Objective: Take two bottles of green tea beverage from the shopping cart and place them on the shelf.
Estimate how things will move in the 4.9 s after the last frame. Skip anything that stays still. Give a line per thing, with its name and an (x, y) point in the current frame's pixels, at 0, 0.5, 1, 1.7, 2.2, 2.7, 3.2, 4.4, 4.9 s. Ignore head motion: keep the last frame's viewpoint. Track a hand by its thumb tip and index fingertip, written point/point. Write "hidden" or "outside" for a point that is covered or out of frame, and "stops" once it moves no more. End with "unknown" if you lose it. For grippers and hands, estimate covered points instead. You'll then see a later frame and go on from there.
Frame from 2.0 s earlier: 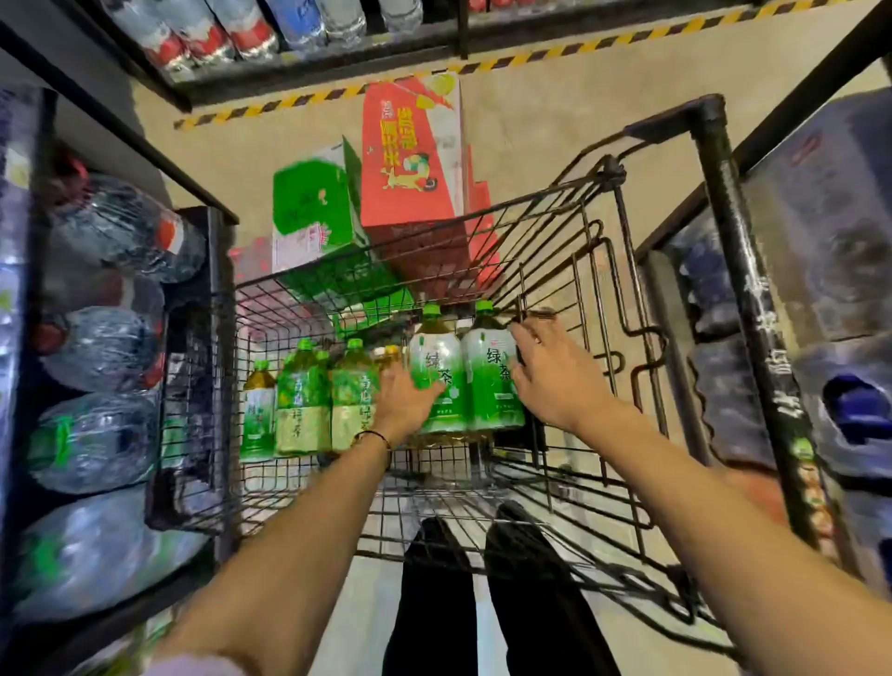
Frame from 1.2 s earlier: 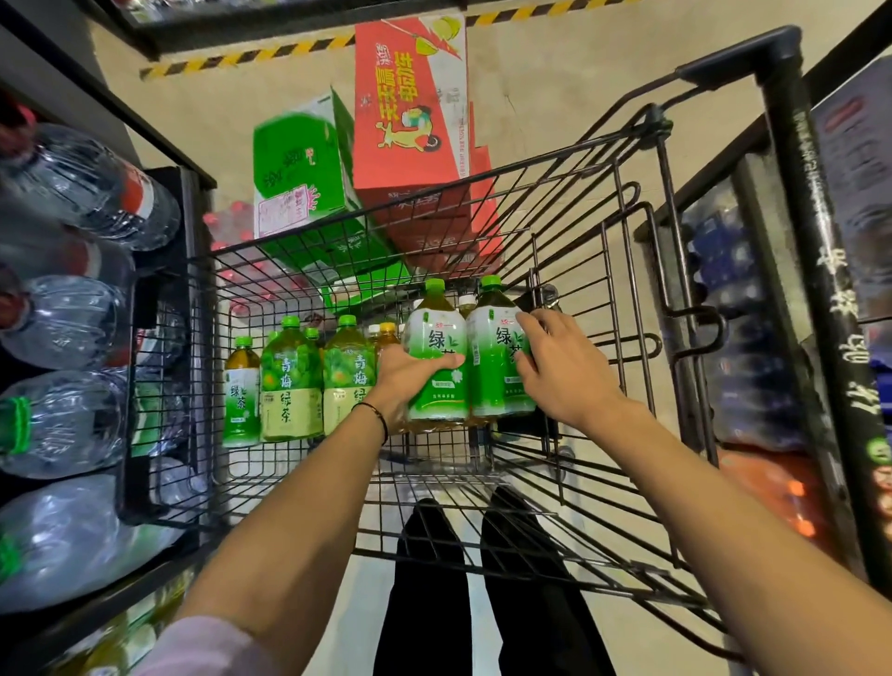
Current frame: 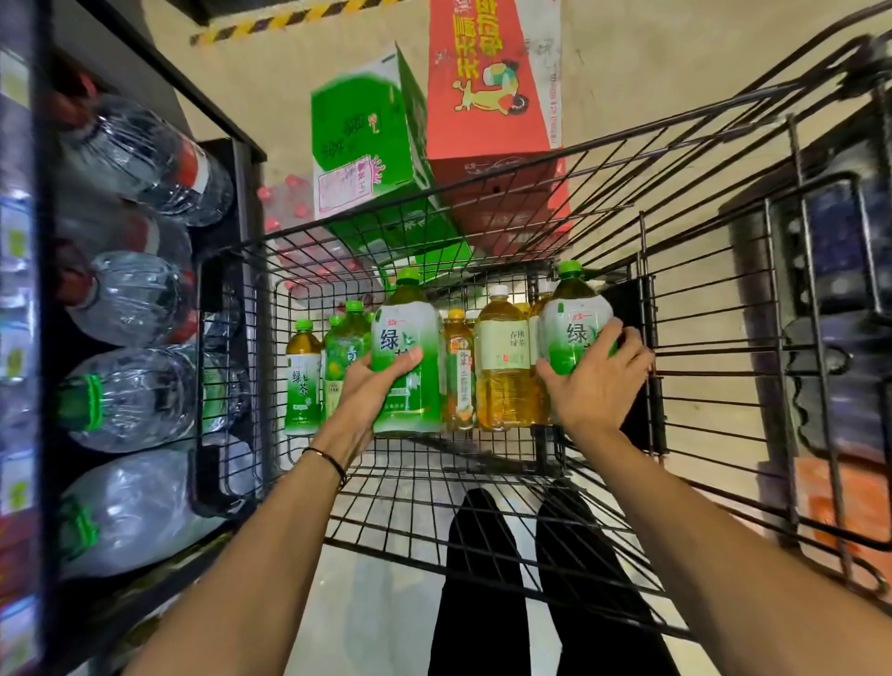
large green tea bottle, green-white label: (407, 355) (397, 365) (339, 377) outside hidden hidden hidden outside outside
large green tea bottle, green-white label: (574, 339) (573, 342) (569, 334) (322, 166) hidden hidden hidden outside outside
left hand: (419, 359)/(391, 359) (427, 389)/(407, 367) (377, 399)/(354, 373) outside unknown
right hand: (538, 364)/(615, 329) (533, 361)/(611, 327) (514, 363)/(611, 329) (207, 270)/(446, 69) unknown

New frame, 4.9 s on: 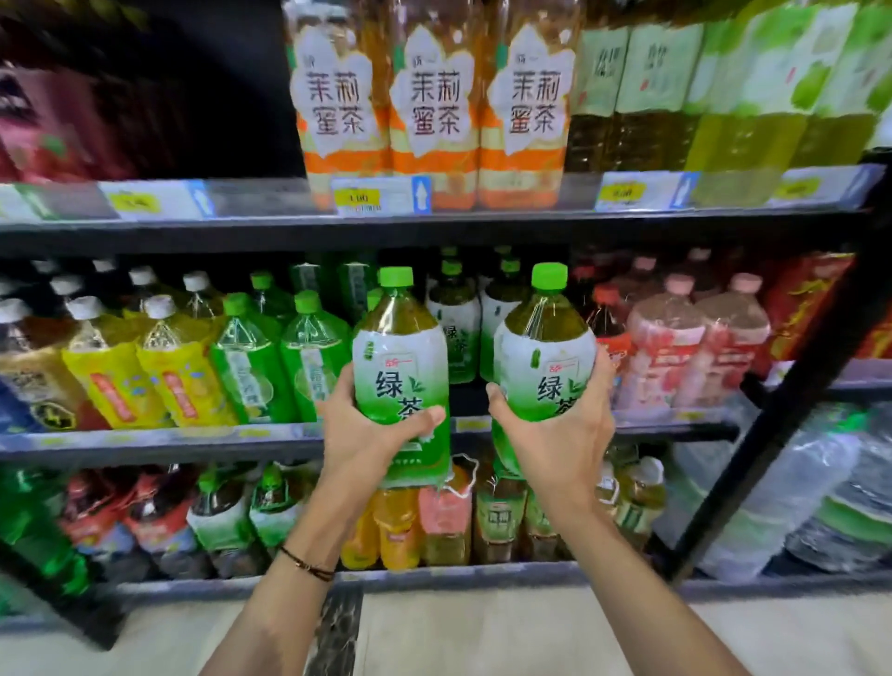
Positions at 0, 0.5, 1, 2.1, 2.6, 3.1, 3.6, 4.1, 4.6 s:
large green tea bottle, green-white label: (401, 381) (416, 399) (408, 403) (425, 413) (443, 374) (478, 344) (466, 354) stops
large green tea bottle, green-white label: (544, 371) (535, 341) (521, 334) (514, 343) stops
left hand: (444, 414)/(394, 366) (456, 431)/(411, 385) (450, 435)/(402, 388) (468, 448)/(418, 395) (489, 415)/(425, 353) (507, 384)/(461, 295) (495, 391)/(451, 317) (498, 363)/(438, 289) (443, 385)/(466, 312)
right hand: (488, 390)/(585, 339) (491, 355)/(575, 323) (483, 347)/(558, 320) (483, 365)/(524, 311) (529, 427)/(545, 385) (527, 433)/(545, 392) stops

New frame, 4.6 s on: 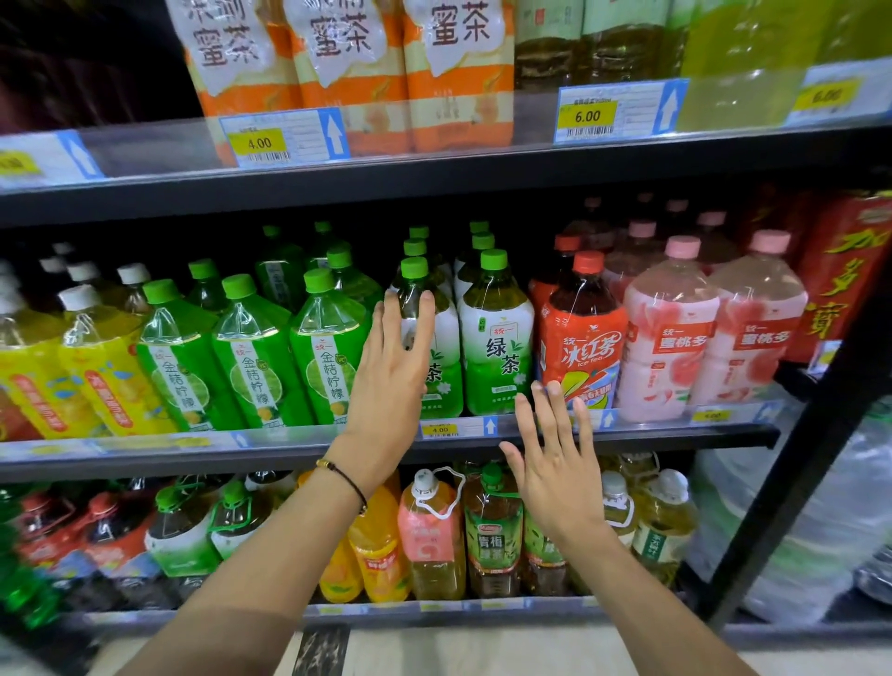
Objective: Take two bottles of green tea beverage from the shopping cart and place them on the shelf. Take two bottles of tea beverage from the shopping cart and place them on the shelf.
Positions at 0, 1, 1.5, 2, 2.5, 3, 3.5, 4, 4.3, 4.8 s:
large green tea bottle, green-white label: (426, 344) (430, 252) stops
left hand: (403, 383)/(422, 293) outside unknown
right hand: (509, 440)/(529, 392) outside unknown

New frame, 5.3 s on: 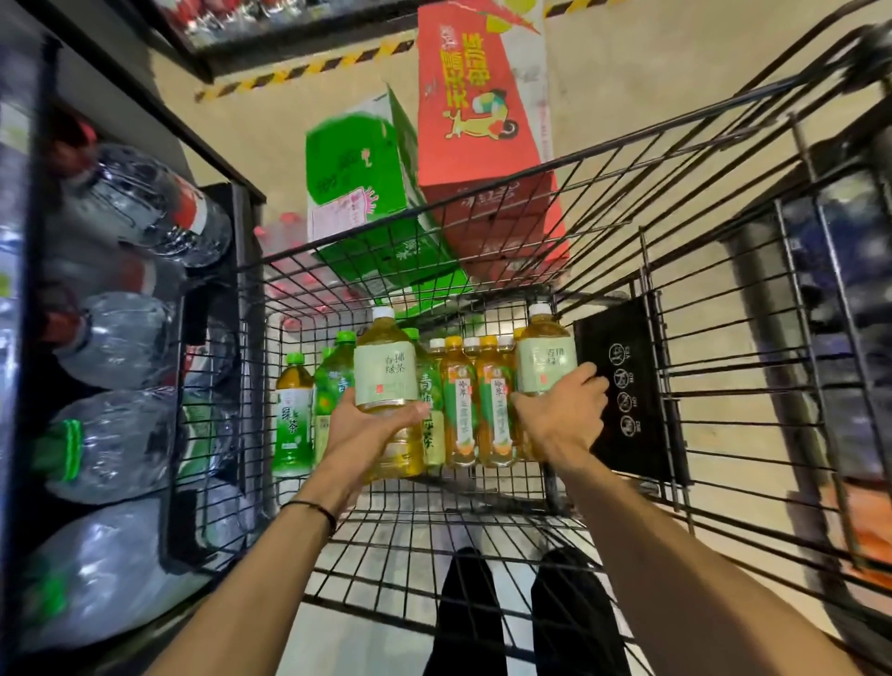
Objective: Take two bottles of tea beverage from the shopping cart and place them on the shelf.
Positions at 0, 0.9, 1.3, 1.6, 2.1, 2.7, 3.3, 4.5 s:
amber tea bottle, white cap, pale label: (389, 393) (242, 360) outside outside hidden hidden hidden hidden
amber tea bottle, white cap, pale label: (545, 379) (467, 325) (327, 283) outside hidden hidden hidden hidden
left hand: (431, 411)/(393, 386) (307, 418)/(250, 354) (63, 476)/outside outside unknown
right hand: (509, 394)/(578, 372) (395, 383)/(523, 244) (261, 392)/(390, 247) outside/(31, 365) unknown

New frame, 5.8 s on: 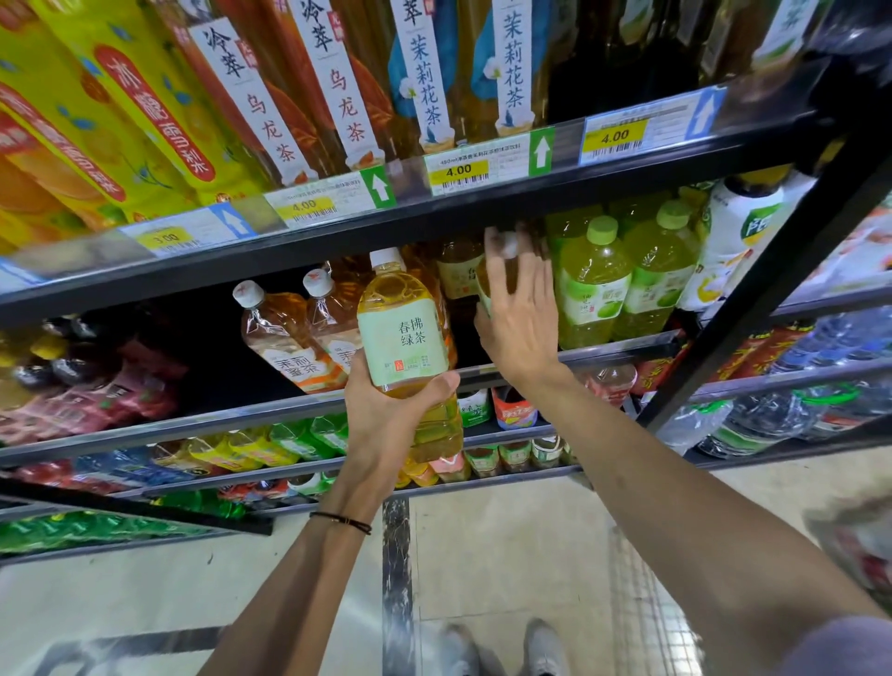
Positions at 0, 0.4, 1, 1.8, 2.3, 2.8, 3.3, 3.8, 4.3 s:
amber tea bottle, white cap, pale label: (408, 357) (422, 359) (452, 336) (480, 318) (478, 328) (475, 308) stops
amber tea bottle, white cap, pale label: (507, 290) (521, 288) (531, 292) stops
left hand: (458, 382)/(402, 341) (473, 385)/(417, 344) (507, 362)/(433, 314) (520, 327)/(441, 280) (511, 336)/(435, 292) (509, 336)/(426, 294) (494, 343)/(428, 287) (476, 351)/(437, 282) (503, 420)/(489, 387)
right hand: (489, 308)/(501, 233) (505, 306)/(515, 238) (552, 405)/(549, 351) (556, 407)/(549, 351) (553, 414)/(548, 352) (555, 415)/(547, 353) (552, 424)/(548, 355) (542, 409)/(546, 347) (577, 424)/(586, 378)

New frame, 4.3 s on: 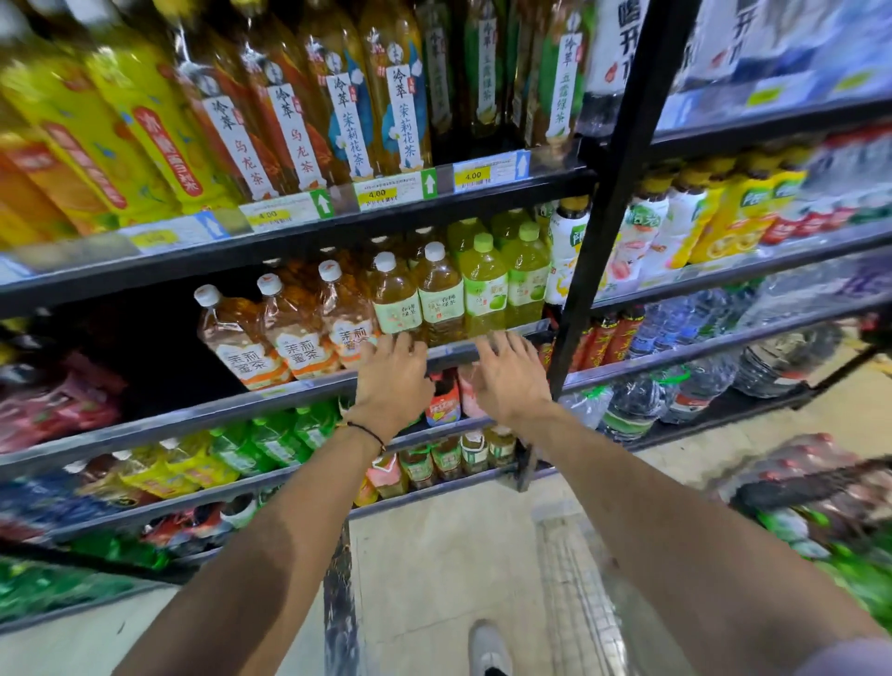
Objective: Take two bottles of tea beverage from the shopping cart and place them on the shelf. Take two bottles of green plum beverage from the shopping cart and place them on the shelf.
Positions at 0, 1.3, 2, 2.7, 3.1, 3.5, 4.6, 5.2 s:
green plum drink bottle: hidden (827, 585) (827, 585) (823, 568) (801, 529) (801, 531) (837, 526) outside
green plum drink bottle: hidden (887, 658) (887, 658) (887, 658) (888, 655) (874, 651) outside outside
left hand: (422, 378)/(411, 357) outside outside/(857, 545) (876, 610)/(831, 531) (843, 563)/(827, 503) (838, 563)/(828, 514) (888, 570)/(860, 497) outside
right hand: (476, 377)/(480, 345) outside outside outside (884, 630)/outside (860, 613)/outside outside outside

